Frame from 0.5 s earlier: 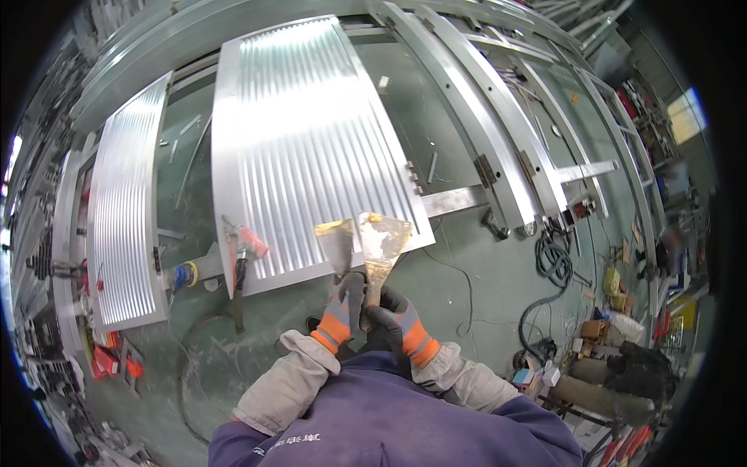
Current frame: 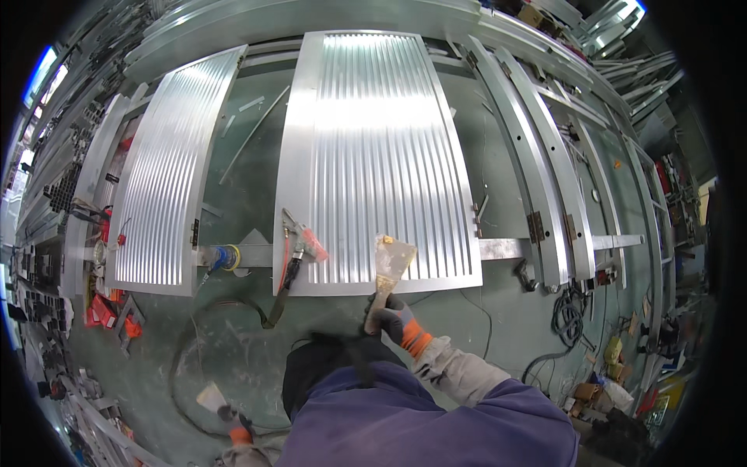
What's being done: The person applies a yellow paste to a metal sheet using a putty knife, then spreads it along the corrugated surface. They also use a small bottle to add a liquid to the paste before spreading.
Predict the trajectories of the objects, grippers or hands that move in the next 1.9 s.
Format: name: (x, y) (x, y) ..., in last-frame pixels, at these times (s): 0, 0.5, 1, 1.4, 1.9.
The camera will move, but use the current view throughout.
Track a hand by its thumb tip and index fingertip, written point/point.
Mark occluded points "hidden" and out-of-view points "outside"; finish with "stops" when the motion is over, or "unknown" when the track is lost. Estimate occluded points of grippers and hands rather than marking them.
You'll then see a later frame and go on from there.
wide putty knife with yellow paste: (391, 263) (278, 157) (584, 185) (447, 127) (296, 97)
narrow putty knife with yellow edge: (214, 400) (245, 417) (189, 354) (203, 382) (157, 300)
left hand: (234, 410)/(227, 406) (255, 418)/(256, 418) (201, 366)/(195, 365) (218, 394)/(216, 395) (170, 311)/(167, 312)
right hand: (375, 312)/(370, 300) (265, 196)/(262, 199) (545, 192)/(540, 197) (418, 152)/(415, 154) (291, 119)/(289, 120)

